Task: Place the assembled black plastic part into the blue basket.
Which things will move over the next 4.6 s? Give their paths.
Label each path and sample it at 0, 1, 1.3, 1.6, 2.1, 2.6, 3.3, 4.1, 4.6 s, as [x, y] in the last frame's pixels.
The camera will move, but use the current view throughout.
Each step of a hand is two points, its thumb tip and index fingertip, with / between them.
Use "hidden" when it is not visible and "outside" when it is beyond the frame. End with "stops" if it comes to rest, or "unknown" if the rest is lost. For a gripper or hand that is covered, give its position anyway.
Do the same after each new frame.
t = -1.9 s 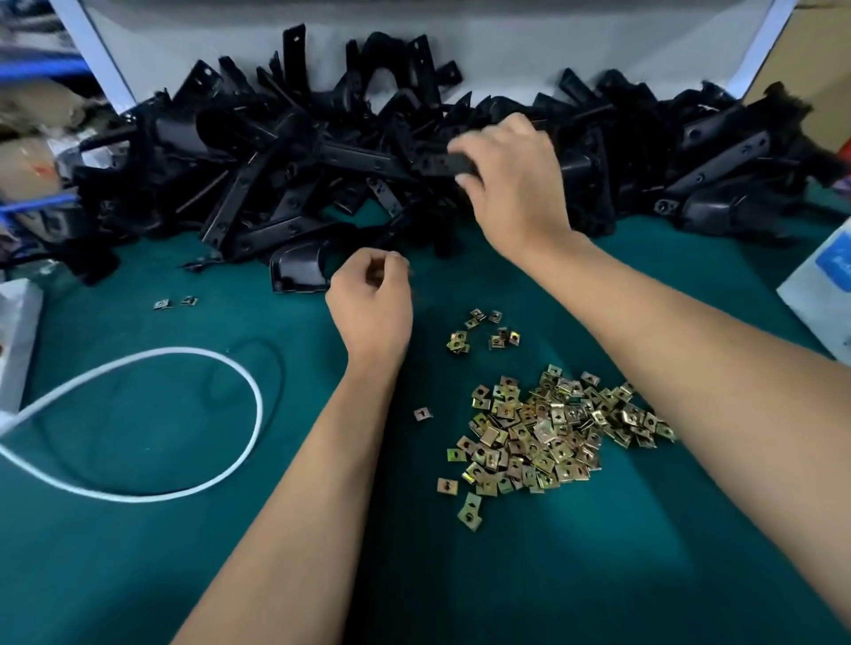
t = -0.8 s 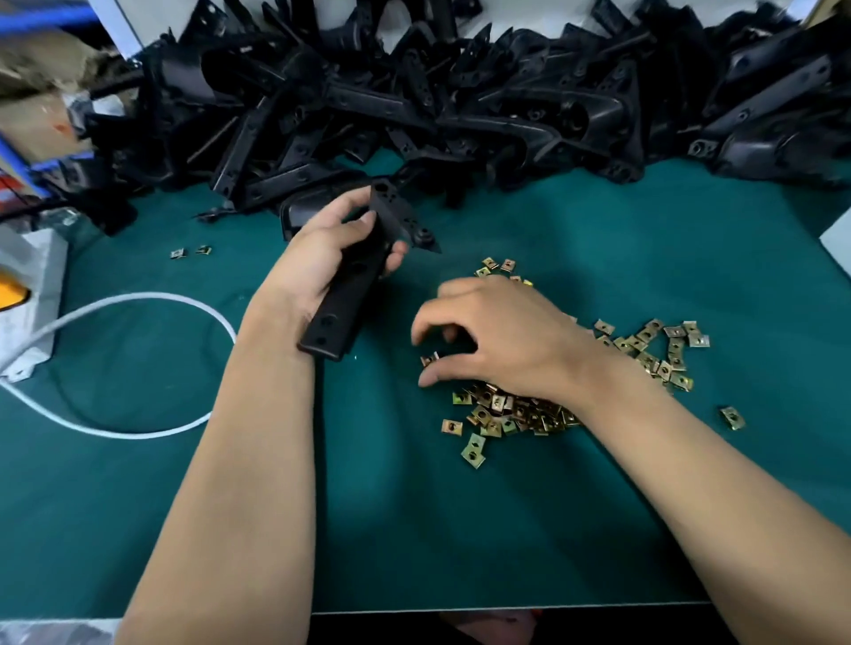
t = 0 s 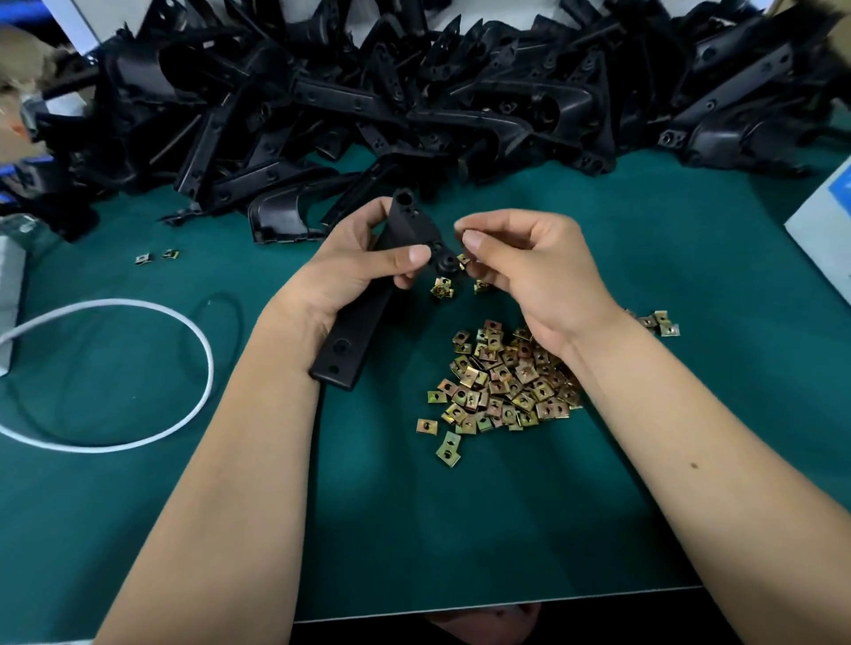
black plastic bracket: [379, 279] [410, 275] [410, 277] [409, 277] [385, 260] [367, 262] [395, 288] [403, 295] [404, 295]
small brass metal clip: [464, 261] [475, 237] [473, 236] [468, 242] [430, 216] [413, 215] [460, 256] [469, 273] [469, 275]
small brass metal clip: [461, 338] [461, 338] [461, 338] [461, 338] [461, 338] [453, 323] [470, 231] [462, 229] [456, 228]
left hand: [427, 257]/[415, 230] [462, 251]/[438, 226] [462, 252]/[437, 228] [459, 255]/[437, 231] [421, 228]/[405, 211] [372, 194]/[388, 203] [447, 252]/[446, 228] [449, 241]/[459, 235] [451, 242]/[457, 230]
right hand: [468, 241]/[459, 230] [480, 240]/[483, 240] [478, 238]/[479, 240] [468, 241]/[471, 239] [464, 228]/[462, 245] [439, 332]/[460, 328] [477, 228]/[480, 229] [468, 226]/[470, 227] [462, 228]/[461, 235]

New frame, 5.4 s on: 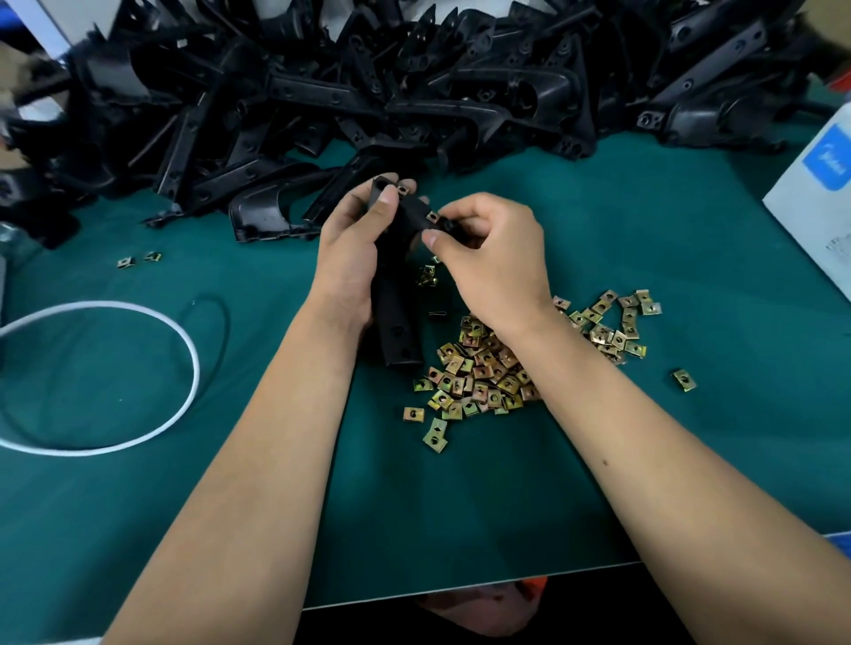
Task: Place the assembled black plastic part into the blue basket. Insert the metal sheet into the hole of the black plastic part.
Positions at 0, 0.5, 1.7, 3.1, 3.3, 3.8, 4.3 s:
black plastic bracket: [395, 259] [388, 261] outside hidden hidden hidden hidden
black plastic bracket: [270, 210] [270, 210] [270, 210] [270, 210] [270, 210] [233, 175] [374, 237]
left hand: [394, 199]/[399, 188] [390, 199]/[395, 190] outside [225, 221]/[227, 216] [193, 223]/[197, 222] [135, 196]/[167, 184] [405, 217]/[394, 206]
right hand: [428, 231]/[438, 216] [425, 234]/[434, 222] outside [338, 260]/[320, 215] [296, 252]/[243, 202] [265, 200]/[259, 191] [415, 220]/[416, 237]

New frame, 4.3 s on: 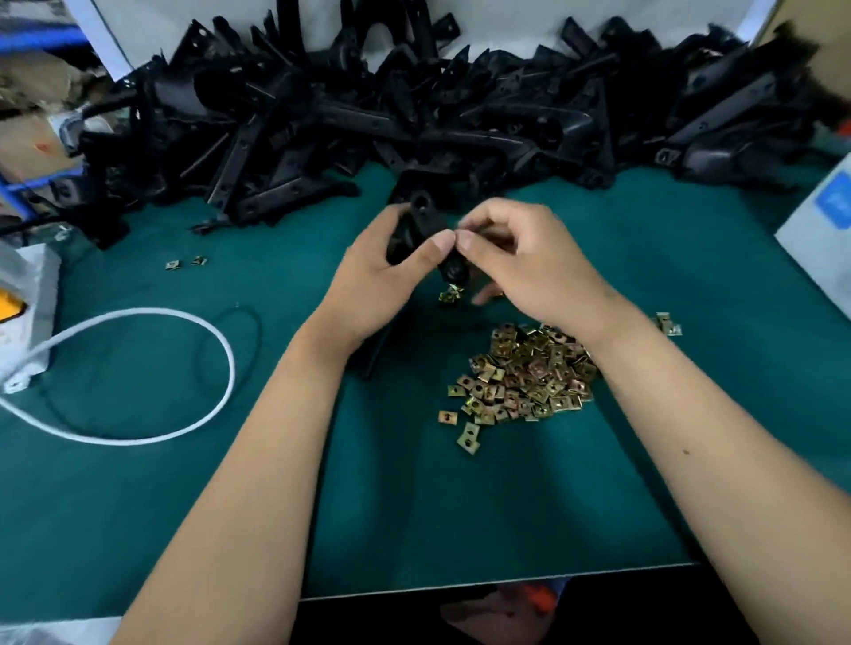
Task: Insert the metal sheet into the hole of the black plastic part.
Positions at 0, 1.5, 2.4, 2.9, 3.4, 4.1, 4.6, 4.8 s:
black plastic bracket: [406, 253] [412, 297] [416, 283] [414, 288] [410, 294] [423, 282] [442, 280] [437, 279]
small brass metal clip: hidden [481, 265] [469, 280] [463, 285] [461, 286] [468, 261] [485, 253] [488, 255]
left hand: [447, 234]/[435, 224] [462, 253]/[445, 247] [471, 284]/[446, 238] [458, 283]/[454, 250] [449, 289]/[448, 264] [458, 267]/[459, 255] [474, 260]/[467, 252] [475, 261]/[460, 238]
right hand: [457, 238]/[456, 253] [492, 275]/[491, 262] [471, 267]/[473, 267] [478, 271]/[475, 285] [467, 284]/[474, 301] [475, 261]/[489, 278] [492, 256]/[493, 264] [493, 252]/[487, 269]

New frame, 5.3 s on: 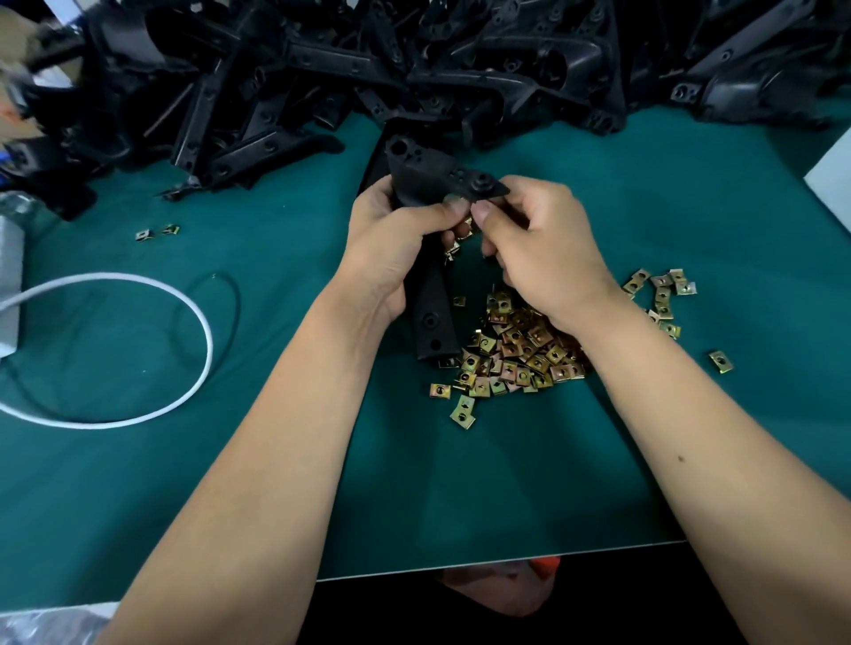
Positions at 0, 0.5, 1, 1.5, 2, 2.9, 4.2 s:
black plastic bracket: [428, 239] [356, 242] [381, 253] [378, 262] [378, 265] [387, 266] [363, 263]
small brass metal clip: [471, 209] [483, 213] [472, 220] [458, 226] [461, 225] [456, 233] [429, 221]
left hand: [459, 216]/[451, 193] [398, 222]/[387, 202] [426, 238]/[417, 205] [433, 242]/[423, 217] [439, 247]/[428, 219] [448, 248]/[437, 217] [407, 219]/[404, 212]
right hand: [481, 205]/[480, 230] [491, 214]/[485, 233] [484, 219]/[471, 206] [470, 231]/[467, 219] [471, 229]/[471, 218] [462, 242]/[465, 232] [465, 216]/[464, 216]

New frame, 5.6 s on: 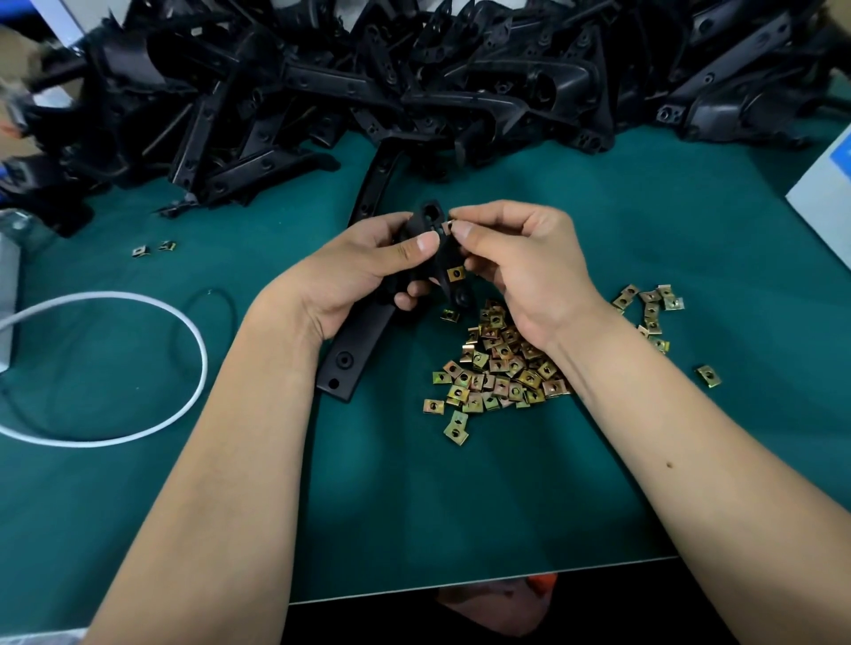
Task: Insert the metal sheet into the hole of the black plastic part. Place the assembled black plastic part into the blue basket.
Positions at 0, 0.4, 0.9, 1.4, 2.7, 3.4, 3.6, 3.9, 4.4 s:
black plastic bracket: [379, 295] [395, 279] [394, 269] [453, 261] outside hidden hidden hidden hidden
black plastic bracket: [262, 134] [262, 134] [262, 134] [262, 134] [262, 134] [262, 134] [262, 134] [262, 134] [302, 101]
small brass metal clip: [456, 273] [442, 265] [453, 232] hidden hidden hidden hidden hidden hidden
small brass metal clip: [448, 227] [429, 208] [428, 194] [490, 185] hidden hidden hidden hidden hidden
left hand: [438, 243]/[445, 244] [434, 218]/[429, 219] [422, 201]/[426, 183] [478, 183]/[488, 189] outside [413, 191]/[422, 196] [234, 221]/[252, 225] [203, 221]/[218, 223] [226, 205]/[238, 204]
right hand: [459, 230]/[454, 219] [448, 230]/[443, 198] [435, 245]/[451, 249] [481, 214]/[501, 227] outside [482, 233]/[467, 218] [321, 226]/[308, 202] [313, 213]/[240, 143] [329, 132]/[310, 114]

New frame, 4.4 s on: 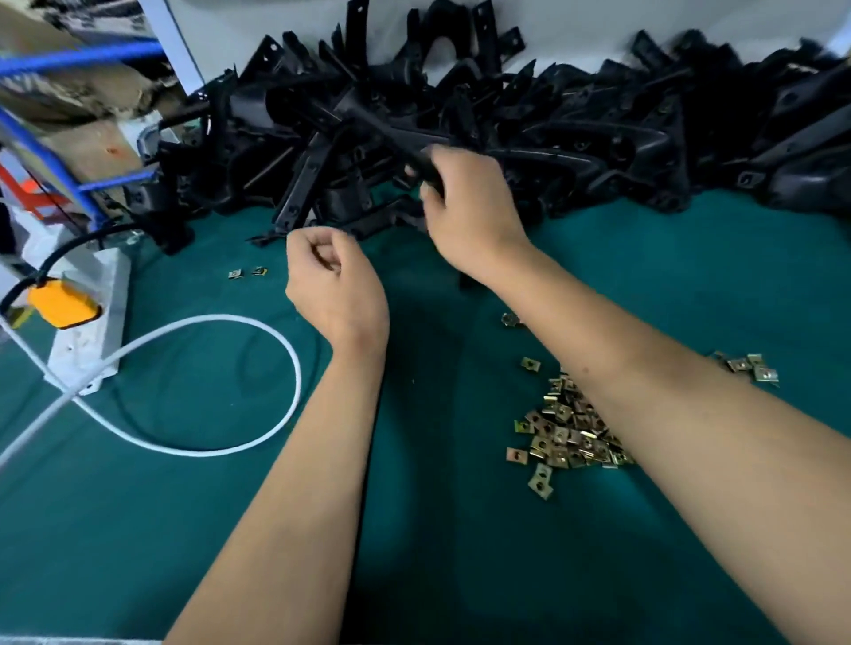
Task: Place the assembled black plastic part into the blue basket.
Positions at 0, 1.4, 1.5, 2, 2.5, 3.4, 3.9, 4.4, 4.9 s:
black plastic bracket: [406, 153] [499, 272] [496, 270] [492, 273] [492, 270] [506, 279] [447, 253] [467, 267] [499, 277]
small brass metal clip: hidden [530, 279] [527, 280] [521, 284] [521, 282] [526, 281] [461, 278] [484, 276] [513, 289]
small brass metal clip: hidden hidden hidden hidden hidden hidden [535, 417] [530, 284] [551, 269]
left hand: [333, 243]/[343, 243] [495, 269]/[510, 274] [494, 268]/[505, 271] [490, 263]/[488, 272] [488, 263]/[489, 273] [529, 265]/[514, 280] [475, 279]/[458, 257] [496, 275]/[481, 263] [522, 288]/[510, 279]
right hand: [431, 184]/[414, 166] [536, 284]/[534, 277] [533, 286]/[531, 279] [523, 291]/[527, 290] [525, 291]/[528, 289] [523, 277]/[556, 277] [527, 425]/[530, 406] [536, 291]/[536, 283] [548, 277]/[555, 273]

